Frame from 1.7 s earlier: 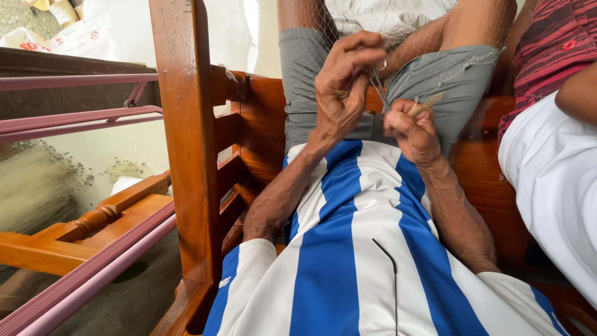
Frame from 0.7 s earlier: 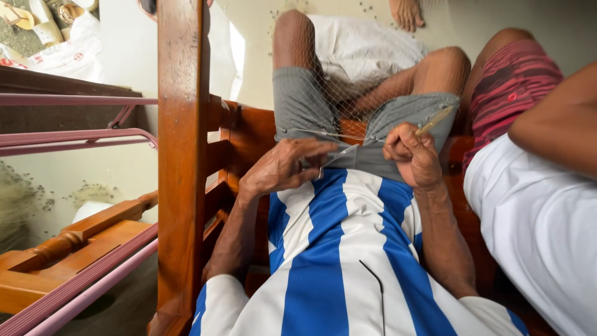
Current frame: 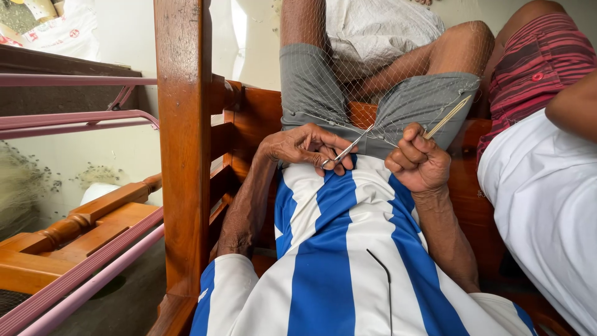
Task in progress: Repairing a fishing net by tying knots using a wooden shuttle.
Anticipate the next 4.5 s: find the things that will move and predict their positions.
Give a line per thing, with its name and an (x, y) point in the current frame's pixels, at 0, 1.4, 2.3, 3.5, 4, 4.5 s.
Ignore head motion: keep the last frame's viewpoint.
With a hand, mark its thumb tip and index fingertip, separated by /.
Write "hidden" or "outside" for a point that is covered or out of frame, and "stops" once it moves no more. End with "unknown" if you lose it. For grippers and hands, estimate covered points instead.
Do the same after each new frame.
small metal scissors: (345, 152) (347, 132) (185, 53) (185, 62) stops
wooden netting shuttle: (445, 119) (440, 117) (431, 139) hidden (471, 129) (474, 92)
fine mesh fishing net: (368, 89) (371, 89) (375, 90) (369, 82) (366, 75) (365, 70)
left hand: (331, 170)/(354, 153) (331, 152)/(352, 135) (169, 82)/(190, 71) (253, 92)/(267, 61) (273, 65)/(261, 40) (293, 67)/(274, 96)
right hand: (415, 139)/(407, 137) (413, 139)/(405, 138) (412, 139)/(403, 128) (472, 101)/(482, 75) (454, 132)/(453, 113) (447, 107)/(447, 90)

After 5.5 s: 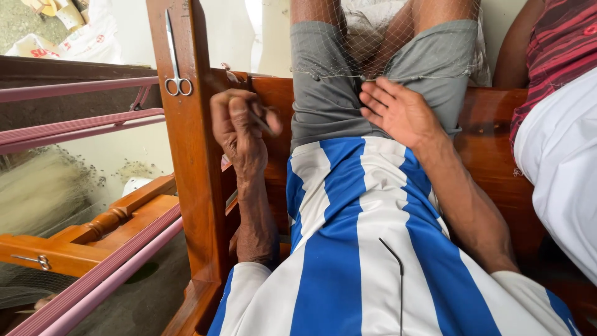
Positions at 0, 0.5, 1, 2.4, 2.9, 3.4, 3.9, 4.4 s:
small metal scissors: (174, 58) (174, 58) (174, 58) (174, 58) (174, 58) (174, 58) (174, 58) (251, 92)
wooden netting shuttle: (261, 121) (318, 91) (311, 93) (336, 104) (332, 99) (275, 96) (271, 105) (271, 105)
fine mesh fishing net: (373, 47) (369, 61) (364, 62) (368, 68) (371, 68) (364, 71) (366, 67) (369, 65)
left hand: (236, 100)/(250, 96) (326, 99)/(332, 96) (332, 94)/(330, 105) (362, 111)/(367, 106) (332, 106)/(345, 99) (272, 100)/(273, 98) (229, 86)/(192, 67) (282, 114)/(275, 101)
right hand: (381, 88)/(374, 81) (361, 108)/(360, 93) (355, 100)/(347, 88) (382, 133)/(379, 134) (380, 125)/(377, 126) (386, 119)/(386, 122) (388, 122)/(387, 123) (388, 115)/(384, 117)

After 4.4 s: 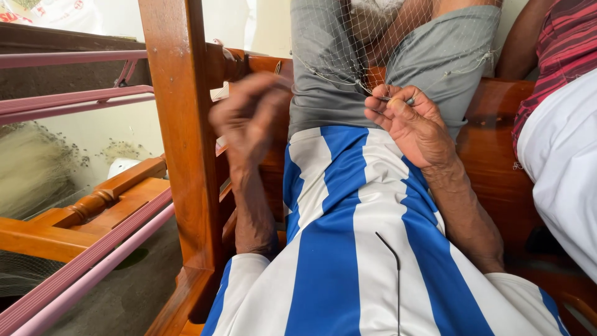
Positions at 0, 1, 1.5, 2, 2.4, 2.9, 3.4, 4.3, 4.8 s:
small metal scissors: (243, 72) (383, 137) (373, 132) (385, 127) (386, 127) (374, 132) (383, 128) (385, 117) (369, 127)
left hand: (284, 99)/(277, 84) (350, 135)/(367, 122) (356, 141)/(371, 120) (355, 132)/(372, 112) (357, 131)/(377, 107) (360, 170)/(383, 143) (374, 155)/(398, 132) (378, 149)/(392, 127) (348, 153)/(369, 126)
right hand: (396, 102)/(390, 104) (402, 91)/(397, 94) (394, 92)/(391, 95) (405, 84)/(406, 90) (403, 82)/(402, 87) (402, 87)/(402, 89) (398, 91)/(399, 93) (398, 88)/(399, 91) (406, 100)/(403, 101)

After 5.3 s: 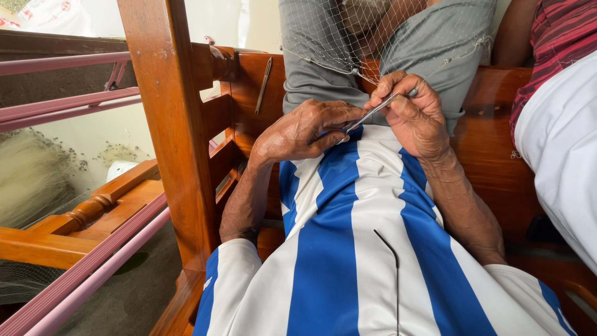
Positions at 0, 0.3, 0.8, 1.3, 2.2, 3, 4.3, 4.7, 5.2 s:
small metal scissors: (367, 116) (367, 115) (354, 91) (301, 55) (265, 41) (154, 59) (158, 66) stops
wooden netting shuttle: (263, 86) (263, 86) (263, 86) (263, 86) (263, 86) (263, 86) (263, 86) (284, 92) (311, 99)
fine mesh fishing net: (371, 41) (372, 42) (375, 42) (375, 49) (381, 64) (370, 59) (372, 51) (367, 44) (369, 48)
left hand: (352, 133)/(372, 115) (349, 131)/(369, 119) (363, 120)/(363, 93) (318, 84)/(315, 51) (284, 85)/(282, 48) (157, 94)/(163, 75) (265, 76)/(257, 52) (263, 98)/(259, 75) (280, 80)/(285, 69)
right hand: (396, 100)/(396, 98) (396, 99)/(397, 99) (423, 97)/(396, 103) (394, 110)/(391, 94) (373, 132)/(408, 81) (373, 112)/(376, 96) (376, 109)/(387, 73) (378, 101)/(378, 78) (377, 99)/(377, 83)

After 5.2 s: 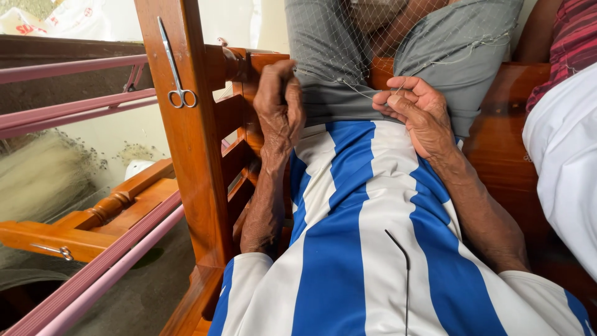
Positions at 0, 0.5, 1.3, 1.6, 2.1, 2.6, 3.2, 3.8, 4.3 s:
wooden netting shuttle: (330, 97) (353, 106) (420, 80) (443, 51) (432, 46) (299, 70) (330, 89) (359, 108) hidden
fine mesh fishing net: (382, 47) (383, 47) (402, 30) (429, 41) (411, 47) (389, 47) (388, 53) (388, 57) (389, 59)
left hand: (292, 81)/(297, 69) (352, 111)/(361, 94) (422, 75)/(405, 93) (433, 45)/(430, 52) (376, 36)/(382, 32) (261, 46)/(270, 30) (358, 107)/(364, 88) (370, 120)/(371, 122) (379, 114)/(382, 113)
right hand: (391, 98)/(390, 82) (397, 97)/(402, 78) (419, 98)/(398, 86) (392, 109)/(387, 104) (383, 118)/(383, 115) (398, 111)/(394, 105) (377, 122)/(379, 115) (383, 116)/(384, 110) (380, 119)/(381, 106)

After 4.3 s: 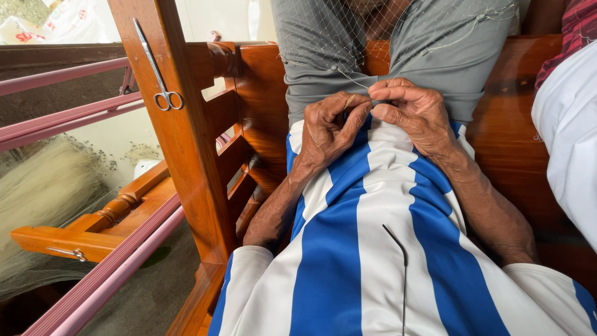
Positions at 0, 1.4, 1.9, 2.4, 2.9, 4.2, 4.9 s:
fine mesh fishing net: (378, 42) (368, 43) (367, 45) (369, 42) (369, 38) (361, 38) (366, 39)
left hand: (369, 103)/(372, 101) (333, 90)/(334, 82) (337, 91)/(340, 86) (334, 84)/(335, 86) (333, 84)/(333, 78) (328, 91)/(325, 76) (328, 95)/(328, 85)
right hand: (372, 107)/(373, 93) (378, 104)/(379, 105) (376, 107)/(379, 108) (379, 108)/(380, 111) (378, 103)/(379, 104) (391, 103)/(390, 101) (393, 106)/(391, 103)

